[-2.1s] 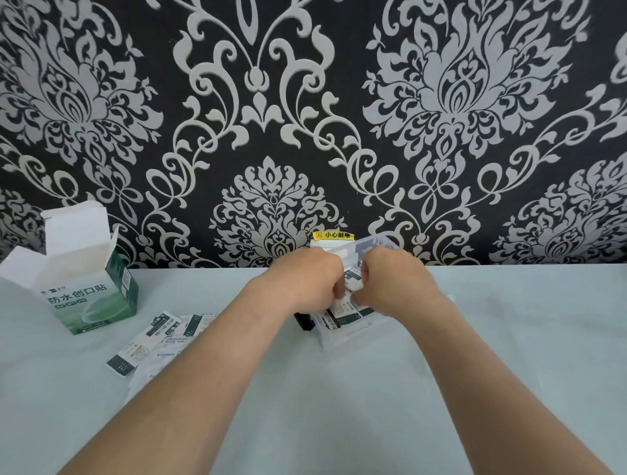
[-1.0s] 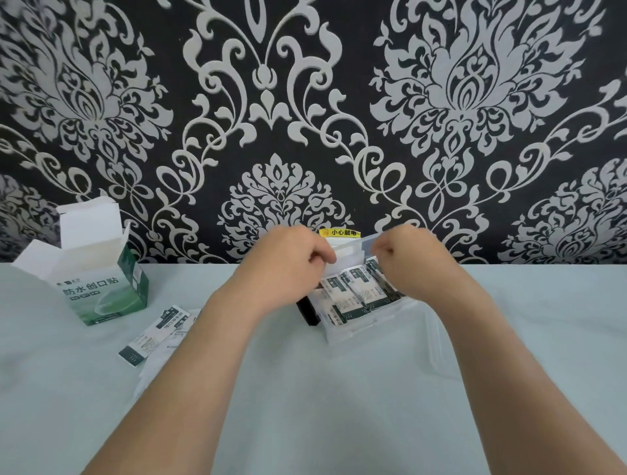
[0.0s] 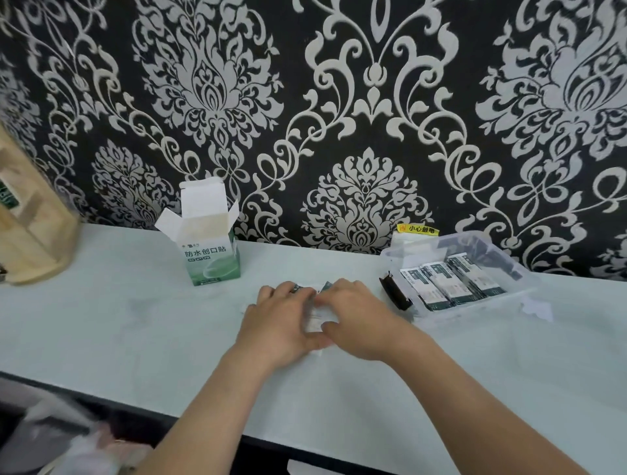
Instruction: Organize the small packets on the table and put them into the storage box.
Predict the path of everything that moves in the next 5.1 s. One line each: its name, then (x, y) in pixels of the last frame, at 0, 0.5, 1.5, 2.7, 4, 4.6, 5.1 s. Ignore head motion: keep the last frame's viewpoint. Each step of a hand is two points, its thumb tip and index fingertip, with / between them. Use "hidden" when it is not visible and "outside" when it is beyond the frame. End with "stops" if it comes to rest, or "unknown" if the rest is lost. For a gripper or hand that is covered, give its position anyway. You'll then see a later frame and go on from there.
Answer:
bunch of green and white bandage packets: (313, 306) (311, 301) (319, 258) (343, 272) (317, 314) (345, 278) (357, 309)
left hand: (336, 335)/(319, 289) (310, 328)/(298, 292) (307, 264)/(307, 260) (345, 253)/(341, 223) (299, 357)/(293, 338) (346, 269)/(346, 258) (376, 339)/(380, 242)
right hand: (323, 318)/(311, 294) (350, 309)/(339, 287) (349, 276)/(348, 269) (337, 248)/(316, 256) (319, 334)/(334, 330) (332, 247)/(326, 277) (333, 290)/(319, 294)

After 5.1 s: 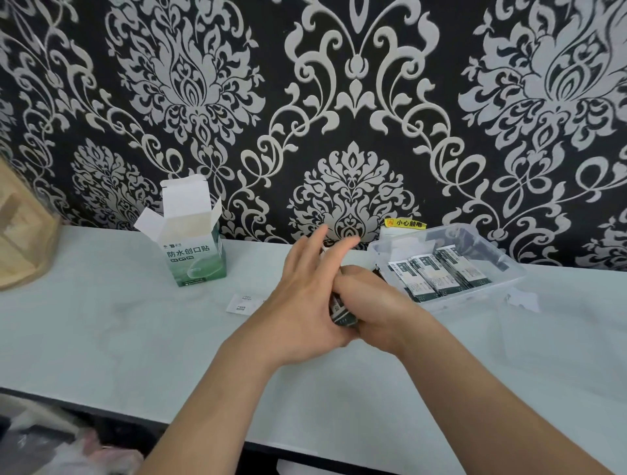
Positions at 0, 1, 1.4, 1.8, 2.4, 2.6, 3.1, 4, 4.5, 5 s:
bunch of green and white bandage packets: (340, 306) (347, 263) (371, 258) (383, 251) (436, 254) (451, 241) (442, 239) (429, 269) (433, 269) (446, 267)
left hand: (361, 335)/(363, 237) (329, 225)/(341, 243) (340, 207)/(360, 211) (358, 200)/(381, 201) (461, 300)/(459, 215) (466, 265)/(470, 210) (417, 228)/(420, 217) (412, 261)/(429, 269) (412, 263)/(432, 273) (313, 291)/(338, 287)
right hand: (318, 286)/(304, 291) (340, 236)/(334, 256) (372, 226)/(358, 255) (359, 260)/(389, 262) (414, 254)/(395, 256) (441, 240)/(423, 243) (432, 257)/(455, 260) (427, 274)/(444, 258) (430, 271)/(447, 259) (359, 246)/(364, 254)

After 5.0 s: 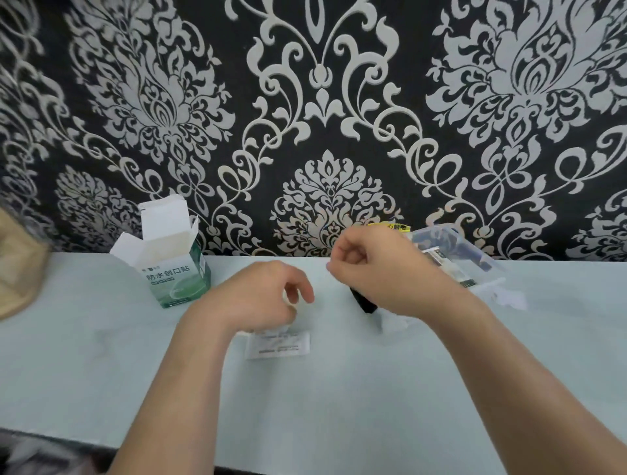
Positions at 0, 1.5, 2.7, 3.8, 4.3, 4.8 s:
bunch of white bandage packets: (274, 341) (268, 312) (266, 289) (409, 239) (419, 234) (433, 245)
left hand: (289, 307)/(315, 301) (239, 348)/(249, 326) (290, 258)/(298, 243) (381, 239)/(393, 230) (372, 236)/(386, 226) (388, 248)/(399, 247)
right hand: (328, 259)/(333, 267) (305, 300)/(311, 303) (312, 295)/(299, 283) (417, 242)/(394, 223) (422, 239)/(407, 225) (424, 253)/(429, 256)

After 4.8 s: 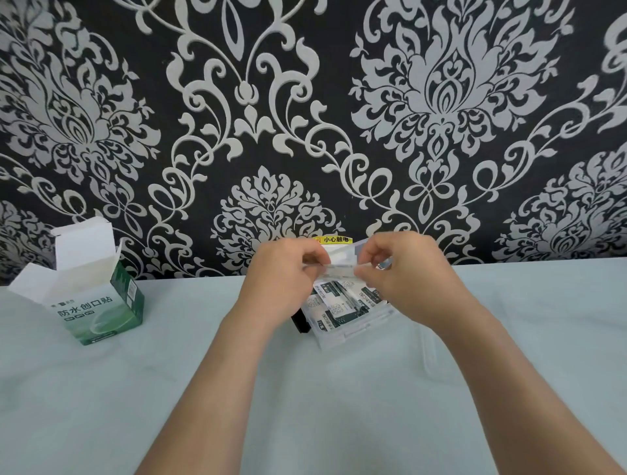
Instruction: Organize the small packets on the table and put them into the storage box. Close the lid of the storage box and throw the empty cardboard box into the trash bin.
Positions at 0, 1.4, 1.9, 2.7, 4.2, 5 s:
clear plastic lid with sticker: (472, 345) (472, 345) (472, 345) (472, 345) (497, 294) (344, 272)
bunch of white bandage packets: (340, 267) (347, 297) (337, 299) (347, 297) (350, 298) hidden
left hand: (324, 264)/(333, 263) (313, 283)/(327, 296) (318, 288)/(315, 302) (322, 282)/(342, 290) (426, 362)/(450, 325) (297, 281)/(308, 273)
right hand: (355, 267)/(358, 271) (367, 267)/(354, 277) (349, 284)/(337, 297) (364, 276)/(354, 286) (515, 252)/(501, 256) (406, 253)/(420, 266)

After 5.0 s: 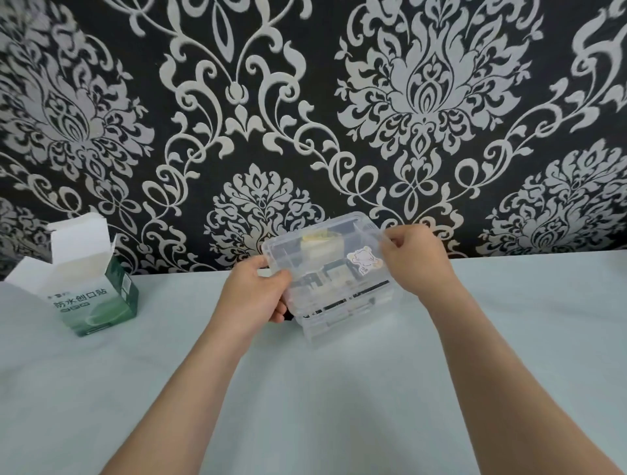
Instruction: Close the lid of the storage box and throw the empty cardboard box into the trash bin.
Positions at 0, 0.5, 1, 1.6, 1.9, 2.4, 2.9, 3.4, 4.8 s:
green and white cardboard box: (88, 290) (88, 290) (88, 290) (88, 290) (88, 290) (88, 290) (88, 290) (84, 286) outside
clear plastic lid with sticker: (328, 262) (333, 270) (336, 278) (336, 278) (335, 279) (333, 278) (305, 280) (305, 280) hidden
left hand: (285, 272)/(295, 265) (281, 277)/(282, 266) (283, 285)/(281, 272) (284, 285)/(282, 281) (292, 280)/(286, 274) (283, 266)/(280, 259) (219, 257)/(237, 231) (68, 299)/(88, 284) outside
right hand: (389, 246)/(401, 257) (399, 253)/(404, 265) (399, 265)/(401, 274) (386, 267)/(388, 262) (393, 262)/(404, 270) (397, 264)/(388, 261) (303, 239)/(294, 226) (109, 316)/(137, 258) outside

